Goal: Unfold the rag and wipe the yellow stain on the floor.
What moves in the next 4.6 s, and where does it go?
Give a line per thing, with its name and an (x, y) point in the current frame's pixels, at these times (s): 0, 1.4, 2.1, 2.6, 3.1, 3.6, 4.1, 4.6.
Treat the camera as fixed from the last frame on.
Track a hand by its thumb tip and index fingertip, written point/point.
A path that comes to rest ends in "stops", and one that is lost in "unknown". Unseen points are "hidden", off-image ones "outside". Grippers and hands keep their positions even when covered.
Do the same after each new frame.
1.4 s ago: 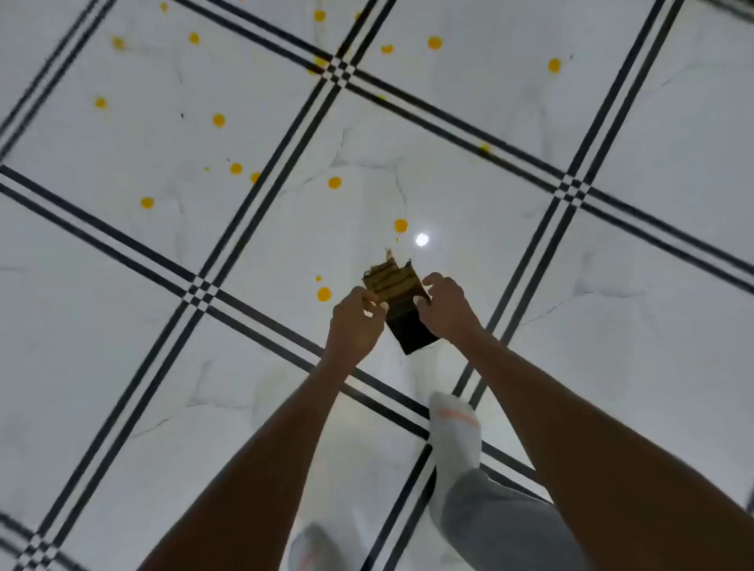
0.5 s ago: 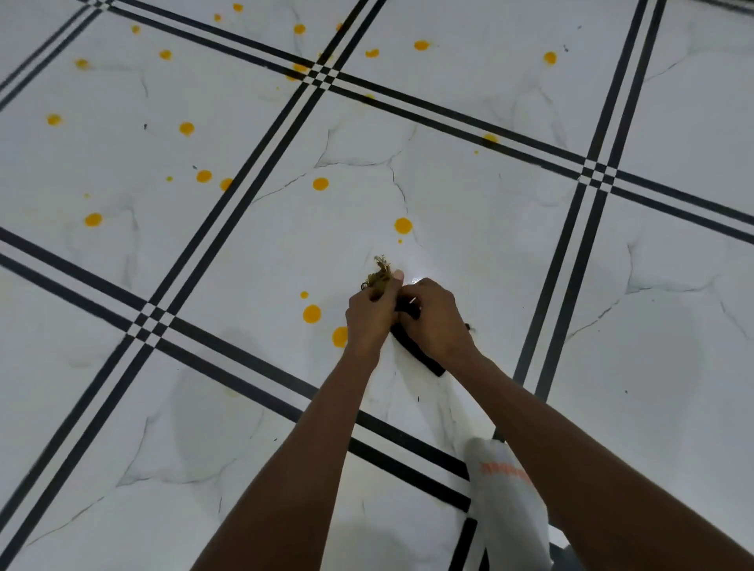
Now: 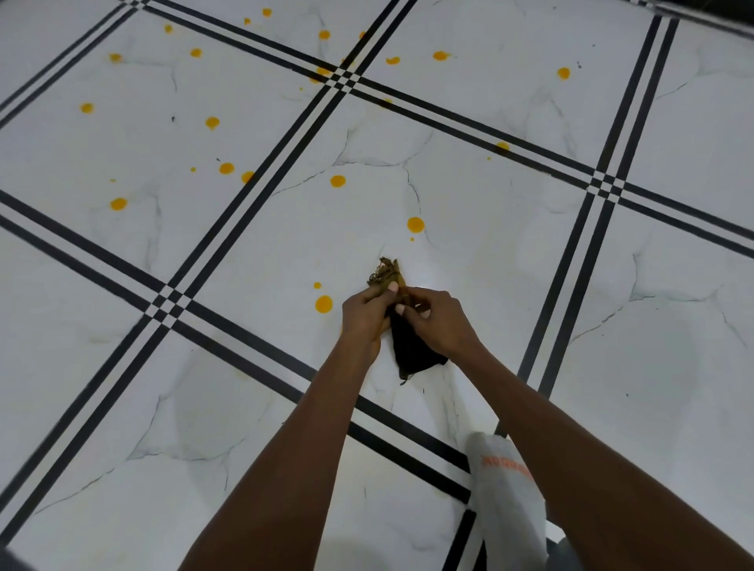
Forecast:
yellow and black plaid rag: (406, 320) (411, 293) (408, 298) (404, 302) (404, 306) (349, 262) (351, 265) (332, 285)
left hand: (395, 288)/(398, 287) (300, 290)/(298, 290) (370, 283)/(391, 274) (269, 303)/(257, 293) (278, 298)/(262, 279) (247, 301)/(231, 278) stops
right hand: (400, 303)/(395, 295) (405, 300)/(406, 271) (424, 309)/(422, 318) (397, 323)/(393, 304) (384, 316)/(386, 283) (324, 270)/(329, 234) (330, 270)/(329, 236) (301, 301)/(297, 265)

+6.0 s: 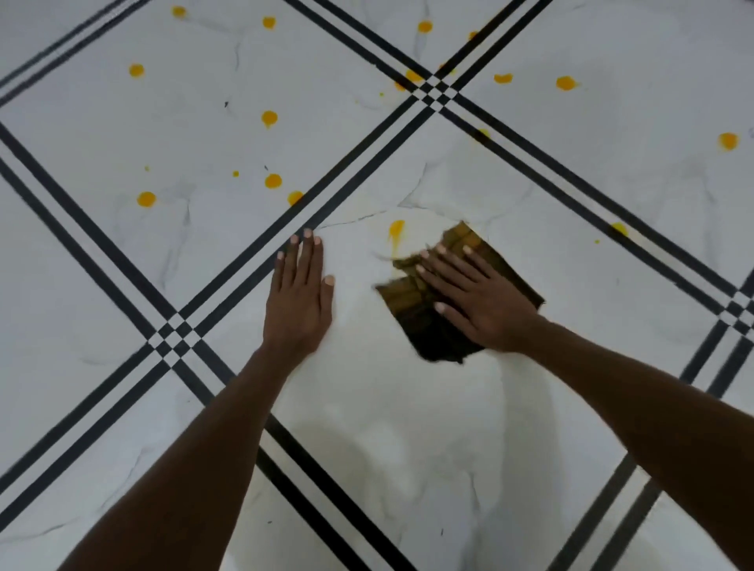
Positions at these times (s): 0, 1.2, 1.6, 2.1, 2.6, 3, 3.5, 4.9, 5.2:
yellow and black plaid rag: (457, 292) (435, 312) (557, 239) (541, 221) (514, 242) (511, 229) (507, 240) (511, 123) (511, 145)
left hand: (323, 277)/(310, 240) (338, 275)/(328, 235) (451, 254)/(449, 217) (448, 254)/(450, 217) (449, 251)/(447, 215) (465, 220)/(454, 206) (492, 204)/(482, 195) (432, 165)/(423, 132) (431, 164)/(421, 131)
right hand: (438, 300)/(423, 262) (412, 323)/(402, 278) (530, 228)/(550, 199) (513, 215)/(522, 183) (488, 246)/(485, 208) (491, 220)/(493, 190) (540, 206)/(542, 203) (493, 113)/(500, 90) (501, 138)/(498, 107)

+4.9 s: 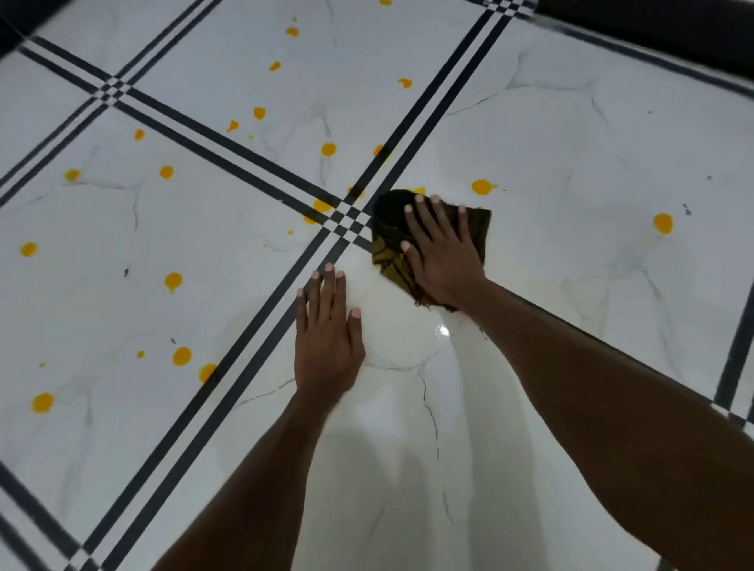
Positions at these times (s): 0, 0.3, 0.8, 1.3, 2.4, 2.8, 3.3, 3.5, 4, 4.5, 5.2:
yellow and black plaid rag: (429, 245) (432, 272) (431, 244) (497, 208) (478, 218) (598, 249) (668, 277) (673, 221) (676, 204) (602, 189) (563, 255)
left hand: (351, 310)/(335, 274) (349, 310)/(333, 274) (349, 308)/(333, 273) (360, 279)/(345, 243) (361, 279)/(347, 242) (368, 279)/(349, 245) (536, 262)/(536, 225) (537, 261)/(540, 223) (535, 259)/(539, 221) (535, 259)/(540, 221) (494, 240)/(476, 217)
right hand: (406, 242)/(412, 210) (419, 268)/(411, 232) (413, 237)/(423, 201) (485, 200)/(497, 175) (457, 210)/(473, 181) (590, 240)/(607, 212) (660, 269)/(678, 237) (657, 207)/(680, 187) (663, 186)/(680, 166) (592, 177)/(605, 155) (550, 251)/(542, 221)

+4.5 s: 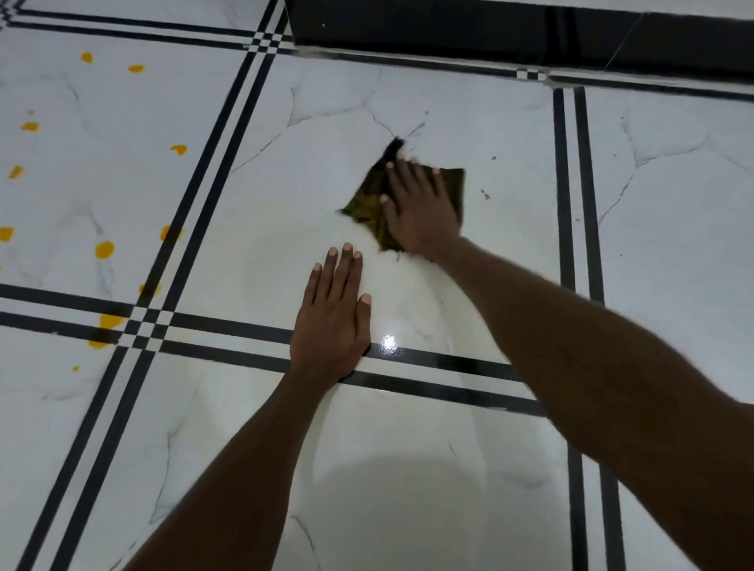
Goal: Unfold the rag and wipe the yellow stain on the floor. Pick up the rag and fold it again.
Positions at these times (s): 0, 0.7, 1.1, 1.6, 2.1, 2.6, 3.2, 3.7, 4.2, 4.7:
yellow and black plaid rag: (404, 200) (384, 283) (406, 326) (353, 288) (342, 296) (346, 287) (219, 286) (270, 338) (272, 318) (246, 297)
left hand: (362, 296)/(353, 254) (311, 293)/(289, 272) (390, 316)/(378, 318) (337, 222)/(374, 244) (339, 269)/(325, 261) (276, 232)/(277, 241) (158, 104)/(198, 120) (163, 200)/(188, 230) (199, 274)/(221, 291) (136, 241)/(123, 237)
right hand: (385, 194)/(395, 167) (364, 287)/(357, 253) (424, 327)/(414, 291) (375, 229)/(343, 244) (374, 256)/(329, 259) (397, 271)/(356, 284) (247, 303)/(252, 253) (239, 238)/(226, 243) (271, 234)/(258, 236) (291, 297)/(324, 197)

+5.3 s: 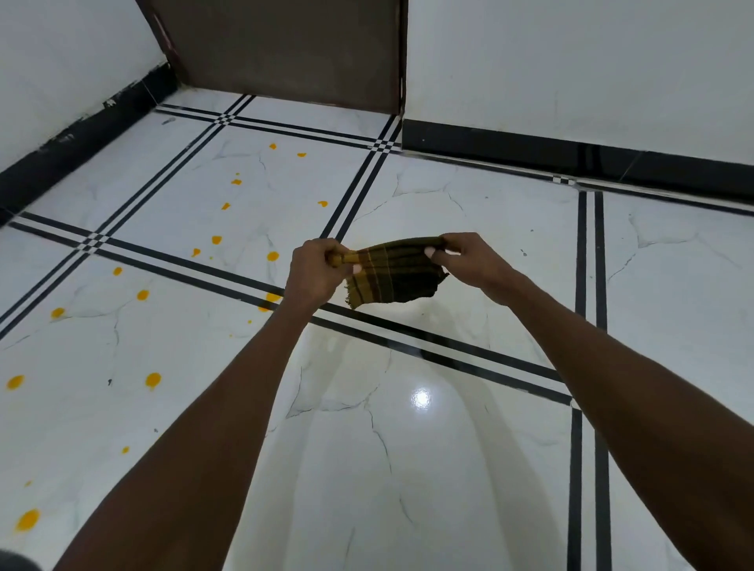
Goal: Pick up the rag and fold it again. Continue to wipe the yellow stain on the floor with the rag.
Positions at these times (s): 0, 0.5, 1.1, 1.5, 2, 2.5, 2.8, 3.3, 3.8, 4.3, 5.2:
yellow and black plaid rag: (394, 272) (347, 275) outside hidden outside (43, 514) (85, 507) (77, 464) (32, 515) (63, 541) (83, 460)
left hand: (360, 270)/(352, 258) (293, 211)/(294, 233) outside unknown
right hand: (431, 249)/(425, 253) (384, 222)/(375, 238) outside unknown

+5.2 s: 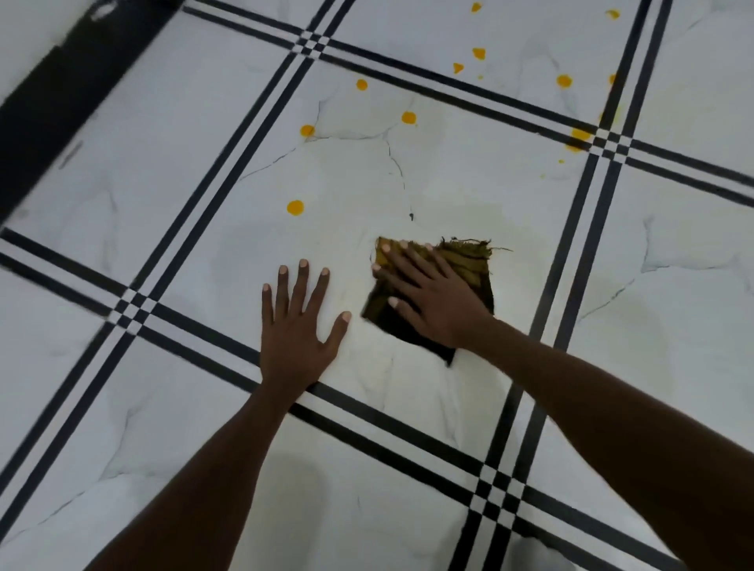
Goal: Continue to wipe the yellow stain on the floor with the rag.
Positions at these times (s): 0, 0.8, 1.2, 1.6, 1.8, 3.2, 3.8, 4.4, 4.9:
yellow and black plaid rag: (430, 295) (392, 192) (344, 214) (331, 233) (324, 185) (346, 256) (354, 234) (350, 106) (361, 95)
left hand: (341, 312)/(319, 269) (259, 257)/(233, 224) (257, 256)/(230, 224) (250, 254)/(230, 225) (250, 255)/(231, 225) (252, 255)/(233, 225) (261, 215)/(248, 188) (262, 169)/(249, 141) (260, 169)/(250, 142)
right hand: (393, 296)/(381, 261) (352, 184)/(358, 161) (314, 238)/(294, 218) (307, 262)/(278, 242) (284, 190)/(280, 166) (309, 266)/(305, 233) (323, 235)/(316, 208) (318, 99)/(323, 81) (331, 91)/(337, 75)

